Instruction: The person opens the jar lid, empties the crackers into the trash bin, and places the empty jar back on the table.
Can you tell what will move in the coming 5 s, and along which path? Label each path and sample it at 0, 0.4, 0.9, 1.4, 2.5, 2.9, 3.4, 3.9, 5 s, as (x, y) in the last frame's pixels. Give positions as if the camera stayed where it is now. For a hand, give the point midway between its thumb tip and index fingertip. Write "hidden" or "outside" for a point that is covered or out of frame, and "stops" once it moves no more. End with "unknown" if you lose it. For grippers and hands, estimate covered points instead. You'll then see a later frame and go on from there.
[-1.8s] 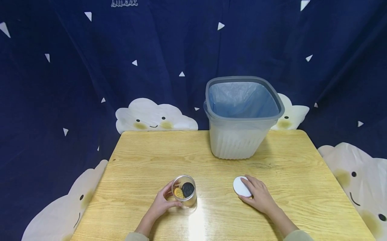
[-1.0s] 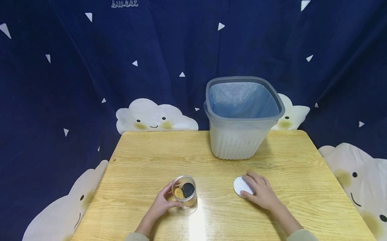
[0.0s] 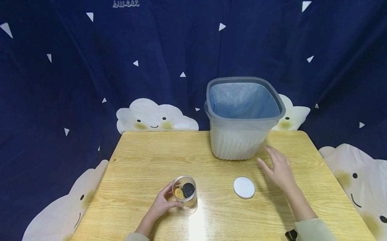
right hand: (263, 153) (272, 144) (283, 133) (289, 124) (292, 107) (290, 102) (287, 96) (283, 93) (275, 93)

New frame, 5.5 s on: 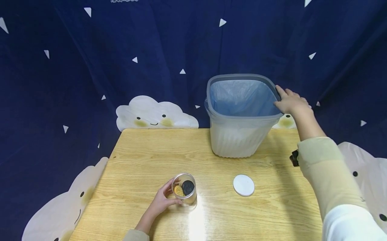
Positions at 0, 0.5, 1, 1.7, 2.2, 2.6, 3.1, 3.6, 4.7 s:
clear plastic jar: (185, 189) (185, 190) (185, 190) (186, 190) (187, 190) (187, 189) (184, 185) (184, 176) (178, 152)
bunch of yellow and dark crackers: (184, 189) (184, 190) (185, 190) (185, 190) (186, 190) (187, 189) (185, 185) (184, 178) (178, 156)
left hand: (181, 189) (181, 189) (181, 189) (184, 189) (186, 189) (187, 187) (184, 182) (185, 173) (179, 149)

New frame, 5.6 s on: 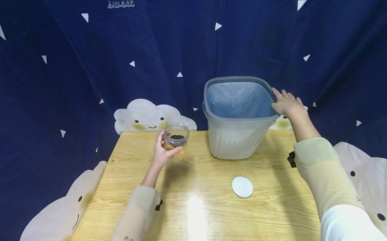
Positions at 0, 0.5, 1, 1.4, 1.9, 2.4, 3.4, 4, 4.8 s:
clear plastic jar: (176, 141) (175, 133) (176, 128) (179, 123) (181, 116) (183, 112) (189, 100) (193, 94) (197, 91)
bunch of yellow and dark crackers: (175, 144) (175, 137) (175, 132) (177, 127) (178, 122) (180, 118) (185, 105) (188, 99) (193, 96)
left hand: (177, 138) (177, 132) (178, 127) (180, 123) (183, 117) (185, 112) (192, 101) (196, 94) (201, 91)

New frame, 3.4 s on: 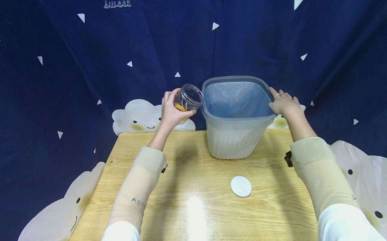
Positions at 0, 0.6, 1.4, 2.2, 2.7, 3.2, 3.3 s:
clear plastic jar: (187, 100) (191, 94) (195, 91) (198, 88) (202, 88) stops
bunch of yellow and dark crackers: (183, 105) (186, 99) (190, 96) (197, 94) (204, 95) stops
left hand: (190, 101) (194, 94) (198, 91) (204, 89) (209, 88) (212, 89) (212, 89)

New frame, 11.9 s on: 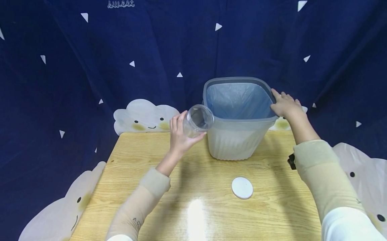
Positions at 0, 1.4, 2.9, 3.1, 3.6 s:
clear plastic jar: (197, 123) (193, 148) (196, 176) (196, 178) (197, 180)
left hand: (197, 123) (194, 146) (198, 169) (199, 171) (198, 175)

